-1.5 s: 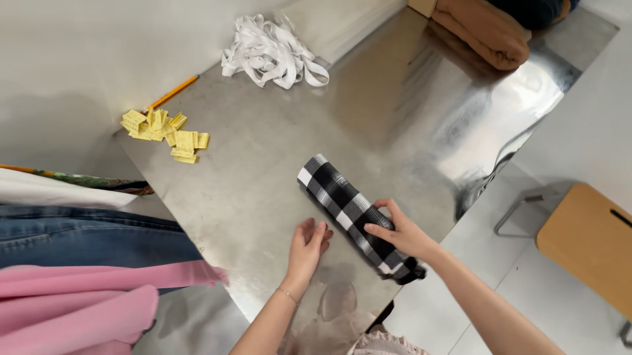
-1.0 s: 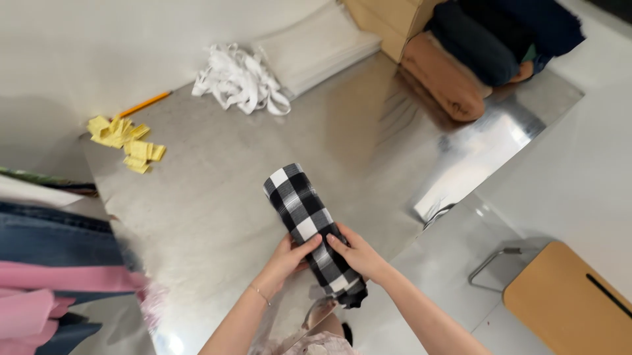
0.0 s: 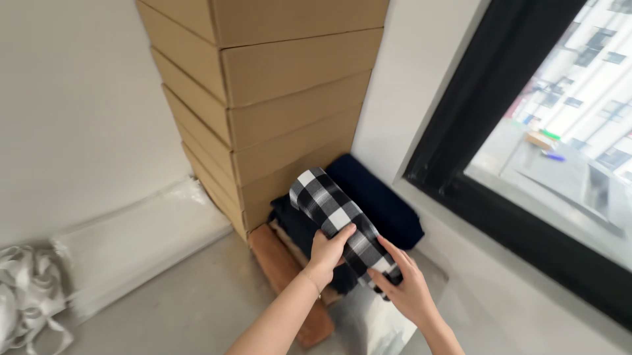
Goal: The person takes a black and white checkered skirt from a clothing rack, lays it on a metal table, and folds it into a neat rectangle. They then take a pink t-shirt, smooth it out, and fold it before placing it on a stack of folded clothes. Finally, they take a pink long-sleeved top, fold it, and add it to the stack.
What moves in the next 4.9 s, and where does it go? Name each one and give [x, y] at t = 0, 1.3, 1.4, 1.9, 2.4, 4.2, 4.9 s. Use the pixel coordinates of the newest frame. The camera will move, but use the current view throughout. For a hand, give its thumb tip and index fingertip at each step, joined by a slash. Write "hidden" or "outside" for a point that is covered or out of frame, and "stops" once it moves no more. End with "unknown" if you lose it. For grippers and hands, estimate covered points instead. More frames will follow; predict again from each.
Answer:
right hand: [370, 275]/[378, 240] outside outside unknown

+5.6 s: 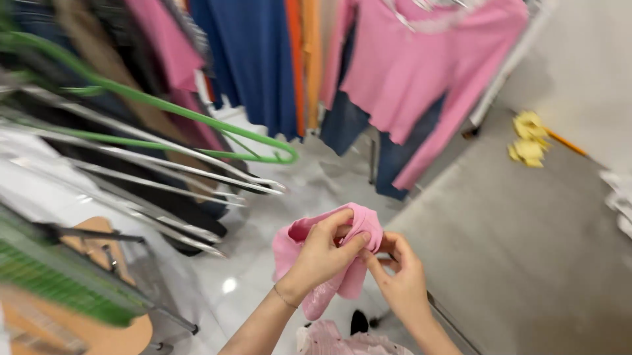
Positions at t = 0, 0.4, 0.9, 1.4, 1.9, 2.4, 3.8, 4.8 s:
pink Kenzo t-shirt: [326, 254] [401, 284] outside outside outside outside [610, 339] [594, 340]
left hand: [363, 234]/[350, 241] [413, 278]/[414, 276] outside outside outside outside [550, 216]/[544, 204] [486, 297]/[466, 289]
right hand: [363, 252]/[369, 244] [420, 306]/[442, 307] outside outside outside outside outside outside

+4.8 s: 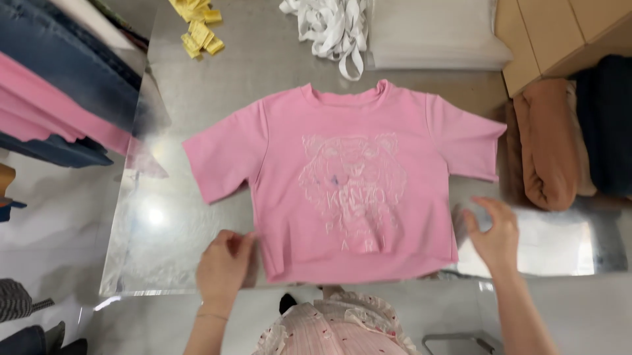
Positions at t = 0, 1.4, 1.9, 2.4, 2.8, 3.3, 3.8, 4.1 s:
pink Kenzo t-shirt: [351, 185] [355, 196] [355, 198] [353, 196] [344, 197] [350, 199] [357, 196] [356, 194]
left hand: [255, 239]/[243, 242] [322, 151]/[325, 144] [359, 134]/[362, 122] [354, 136]/[360, 117] [310, 231]/[310, 191] [210, 185]/[189, 188] [234, 166]/[228, 155] [322, 187]/[319, 166]
right hand: [468, 214]/[472, 199] [405, 270]/[397, 292] [392, 271]/[392, 287] [392, 283]/[386, 297] [403, 225]/[427, 210] [368, 206]/[382, 185] [326, 200]/[330, 179] [361, 202]/[365, 185]

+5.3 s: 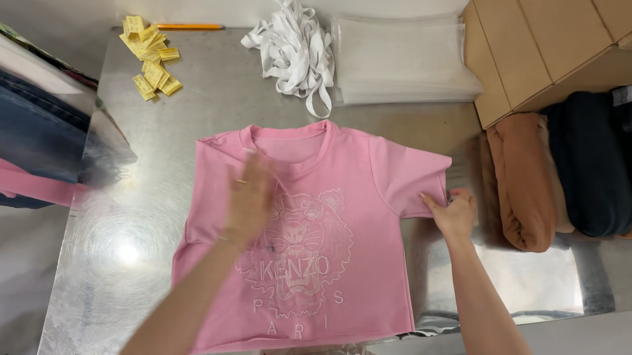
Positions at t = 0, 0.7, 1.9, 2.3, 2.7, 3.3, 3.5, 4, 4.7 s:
left hand: [273, 192]/[271, 161] [376, 177]/[372, 153] [430, 224]/[429, 207] [311, 169]/[334, 170] [322, 189]/[324, 190] [359, 214]/[343, 184] [351, 221]/[340, 191] [222, 153]/[204, 140] [217, 176]/[213, 166]
right hand: [422, 199]/[449, 196] [451, 203]/[455, 210] [449, 170]/[463, 188] [337, 217]/[334, 191] [382, 225]/[365, 198] [341, 182]/[337, 162] [358, 156]/[368, 134] [362, 152]/[372, 141] [378, 170]/[381, 149]

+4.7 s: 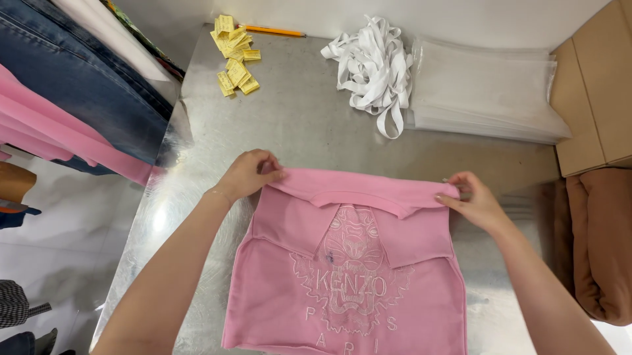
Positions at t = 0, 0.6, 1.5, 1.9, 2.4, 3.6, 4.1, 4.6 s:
pink Kenzo t-shirt: [348, 256] [351, 270] [350, 298] [353, 315] [364, 314] [411, 298] [423, 299] outside
left hand: [282, 180]/[278, 170] [285, 200]/[280, 192] [273, 251]/[284, 236] [275, 290]/[274, 282] [282, 305]/[280, 294] [423, 312]/[397, 265] [452, 301]/[434, 289] outside
right hand: [442, 201]/[448, 179] [436, 224]/[443, 219] [443, 274]/[436, 251] [441, 312]/[454, 307] [433, 327]/[441, 314] [403, 304]/[392, 309] [427, 308]/[425, 298] outside

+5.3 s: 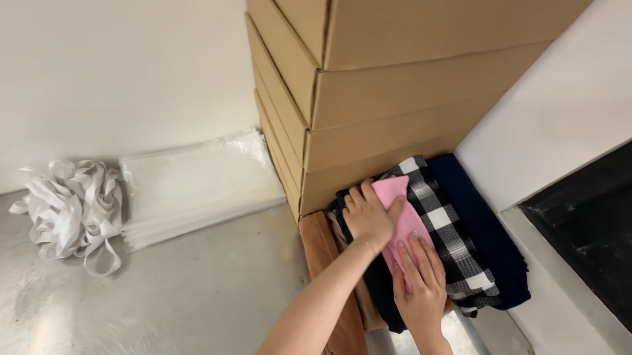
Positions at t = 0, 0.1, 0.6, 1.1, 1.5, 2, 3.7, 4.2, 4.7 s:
pink Kenzo t-shirt: [403, 229] [398, 228] [389, 242] outside hidden hidden hidden hidden hidden
left hand: [402, 196]/[367, 184] [396, 193]/[363, 188] [327, 246]/[324, 225] outside unknown
right hand: [402, 261]/[398, 243] [400, 259]/[395, 243] [390, 249]/[390, 233] outside unknown

